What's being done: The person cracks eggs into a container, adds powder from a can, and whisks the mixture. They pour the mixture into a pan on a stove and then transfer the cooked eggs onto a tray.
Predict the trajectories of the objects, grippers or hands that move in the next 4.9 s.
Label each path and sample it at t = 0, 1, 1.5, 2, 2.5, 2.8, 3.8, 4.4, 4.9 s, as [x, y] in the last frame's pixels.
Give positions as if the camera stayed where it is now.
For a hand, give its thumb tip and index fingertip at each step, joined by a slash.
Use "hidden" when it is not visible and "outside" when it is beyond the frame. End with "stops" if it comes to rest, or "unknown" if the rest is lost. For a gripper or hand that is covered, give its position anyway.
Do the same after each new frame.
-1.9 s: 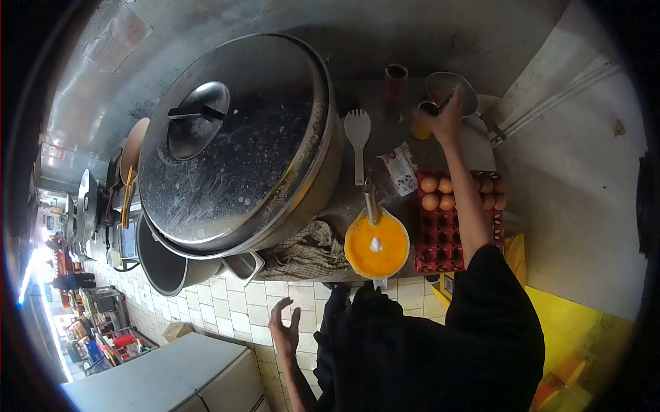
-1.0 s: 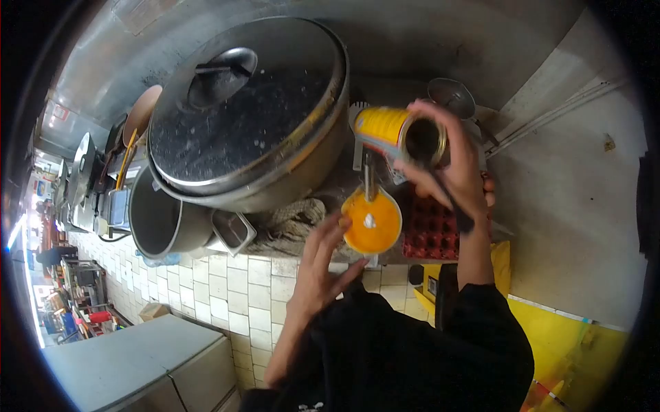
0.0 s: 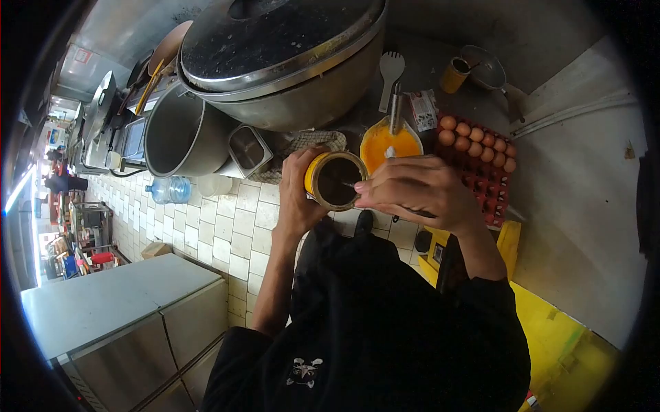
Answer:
large yellow and red powder can: [333, 180] [345, 178] [342, 190] [333, 188] [326, 176] [321, 168] [332, 171] [329, 176] [307, 182]
long metal spoon: [385, 200] [406, 158] [396, 196] [366, 207] [364, 177] [363, 158] [374, 144] [413, 136] [425, 164]
left hand: [345, 193]/[319, 149] [350, 203]/[330, 154] [347, 214]/[344, 162] [342, 209]/[336, 160] [335, 200]/[329, 154] [323, 194]/[313, 150] [332, 194]/[322, 150] [336, 199]/[320, 158] [320, 202]/[299, 167]
right hand: [371, 207]/[372, 197] [434, 140]/[440, 141] [383, 210]/[379, 196] [370, 214]/[358, 203] [352, 192]/[348, 185] [354, 165]/[353, 165] [398, 121]/[395, 124] [458, 123]/[453, 122] [433, 175]/[438, 172]

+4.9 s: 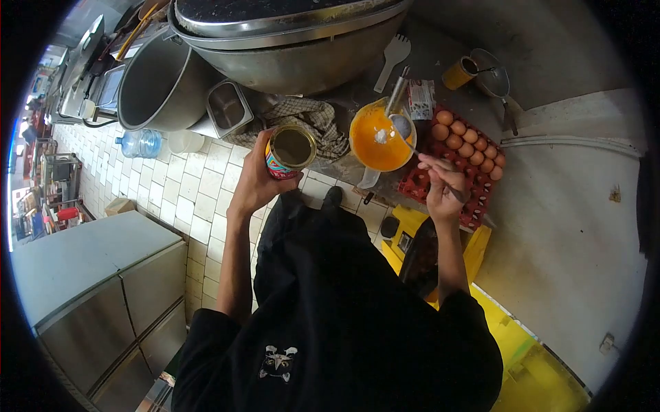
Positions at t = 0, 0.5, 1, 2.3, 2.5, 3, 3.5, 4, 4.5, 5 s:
large yellow and red powder can: [289, 152] [326, 151] [341, 150] [315, 167] [317, 163] [318, 161] [317, 156] [319, 159] [323, 163] [335, 165]
long metal spoon: [424, 158] [414, 141] [388, 141] [353, 147] [356, 141] [359, 155] [365, 148] [373, 143] [369, 159] [378, 151]
left hand: [301, 178]/[284, 135] [326, 176]/[322, 132] [336, 180]/[340, 127] [312, 192]/[314, 139] [316, 190]/[315, 139] [316, 186]/[317, 137] [315, 181]/[315, 134] [313, 181]/[314, 136] [315, 186]/[321, 139] [319, 181]/[341, 139]
right hand: [429, 170]/[436, 169] [462, 138]/[450, 134] [381, 145]/[378, 143] [344, 147]/[351, 149] [342, 138]/[349, 146] [343, 156]/[344, 159] [356, 146]/[353, 150] [365, 138]/[361, 145] [356, 160]/[352, 161] [386, 137]/[379, 136]

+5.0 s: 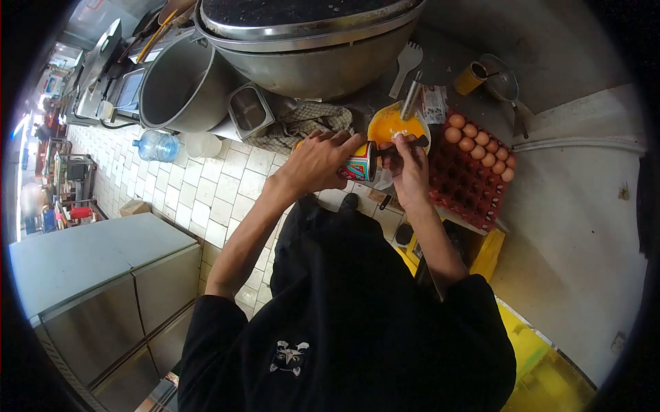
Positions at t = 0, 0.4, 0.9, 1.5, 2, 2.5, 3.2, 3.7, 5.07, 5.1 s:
large yellow and red powder can: [355, 162] [356, 149] [358, 138] [392, 126] [405, 135] [408, 132] [412, 131] [410, 130] [404, 131] [404, 132]
long metal spoon: [395, 149] [411, 142] [451, 148] [448, 165] [446, 165] [447, 164] [450, 164] [447, 162] [442, 160] [442, 161]
left hand: [340, 177]/[361, 137] [347, 171]/[358, 124] [346, 160]/[364, 115] [369, 139]/[406, 114] [386, 140]/[426, 125] [384, 131]/[432, 127] [387, 127]/[434, 131] [383, 129]/[431, 129] stops
right hand: [403, 136]/[396, 136] [440, 132]/[433, 134] [476, 151]/[468, 152] [462, 168]/[455, 169] [460, 165]/[452, 167] [463, 168]/[455, 167] [460, 165]/[453, 163] [458, 163]/[452, 162] stops

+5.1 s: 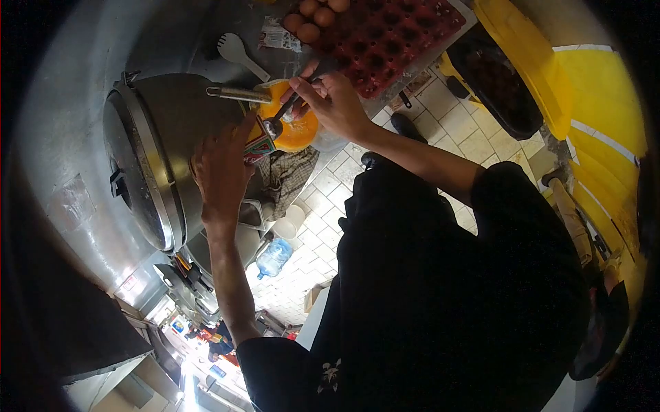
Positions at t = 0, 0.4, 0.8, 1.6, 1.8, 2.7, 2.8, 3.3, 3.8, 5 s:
large yellow and red powder can: [253, 141] [253, 141] [254, 141] [235, 200] [241, 213] [263, 178] [262, 179] [280, 161] [193, 20] [201, 34]
long metal spoon: [292, 101] [291, 102] [292, 102] [287, 112] [281, 123] [243, 107] [225, 169] [250, 190] [168, 22] hidden
metal whisk: [241, 95] [241, 95] [241, 95] [241, 95] [241, 95] [241, 95] [241, 95] [241, 95] [241, 95] [248, 127]
left hand: [246, 163]/[252, 115] [245, 162]/[252, 114] [243, 162]/[254, 114] [257, 202]/[222, 194] [257, 217]/[223, 212] [274, 199]/[231, 189] [271, 203]/[225, 192] [293, 195]/[206, 172] [225, 172]/[209, 174] [313, 163]/[319, 150]
right hand: [294, 85]/[299, 86] [296, 85]/[302, 89] [297, 86]/[300, 88] [293, 110]/[294, 107] [291, 122]/[289, 117] [250, 63]/[249, 73] [206, 140]/[217, 138] [264, 221]/[220, 169] [178, 37]/[161, 20] [200, 131]/[236, 130]

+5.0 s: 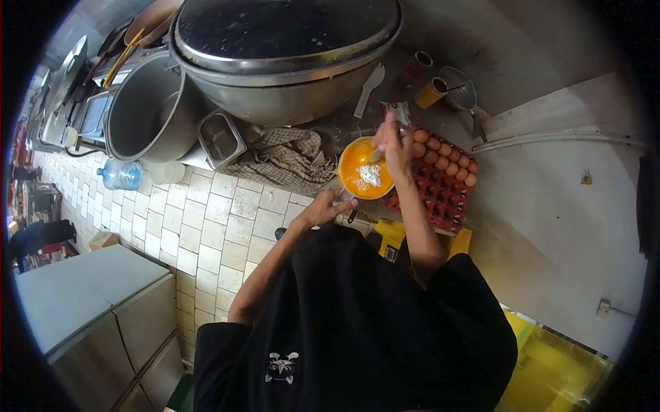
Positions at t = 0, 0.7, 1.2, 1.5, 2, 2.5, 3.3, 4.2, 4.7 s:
metal whisk: [382, 147] [378, 164] [391, 167] [393, 167] [401, 170] stops
right hand: [392, 116]/[388, 144] [374, 141]/[374, 169] [419, 128]/[412, 157] [420, 135]/[416, 158] [427, 134]/[419, 151] [427, 138]/[417, 156] [423, 137]/[417, 156] [426, 132]/[420, 146] [434, 137]/[426, 151]

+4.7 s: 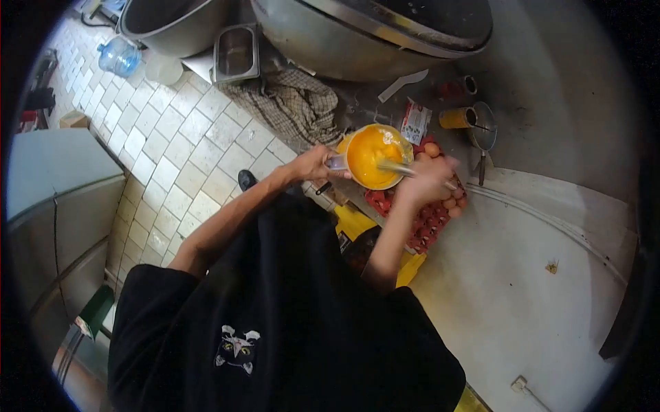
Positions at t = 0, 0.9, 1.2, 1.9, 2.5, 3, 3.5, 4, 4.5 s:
metal whisk: [405, 170] [416, 174] [421, 177] [406, 168] [400, 163] [418, 174] [405, 167] [412, 170] [420, 175]
right hand: [455, 159]/[441, 168] [457, 162]/[442, 168] [455, 164]/[439, 164] [456, 158]/[446, 170] [473, 168]/[453, 156] [469, 168]/[455, 163] [468, 165]/[453, 165] [466, 164]/[457, 164] [469, 169]/[454, 169]

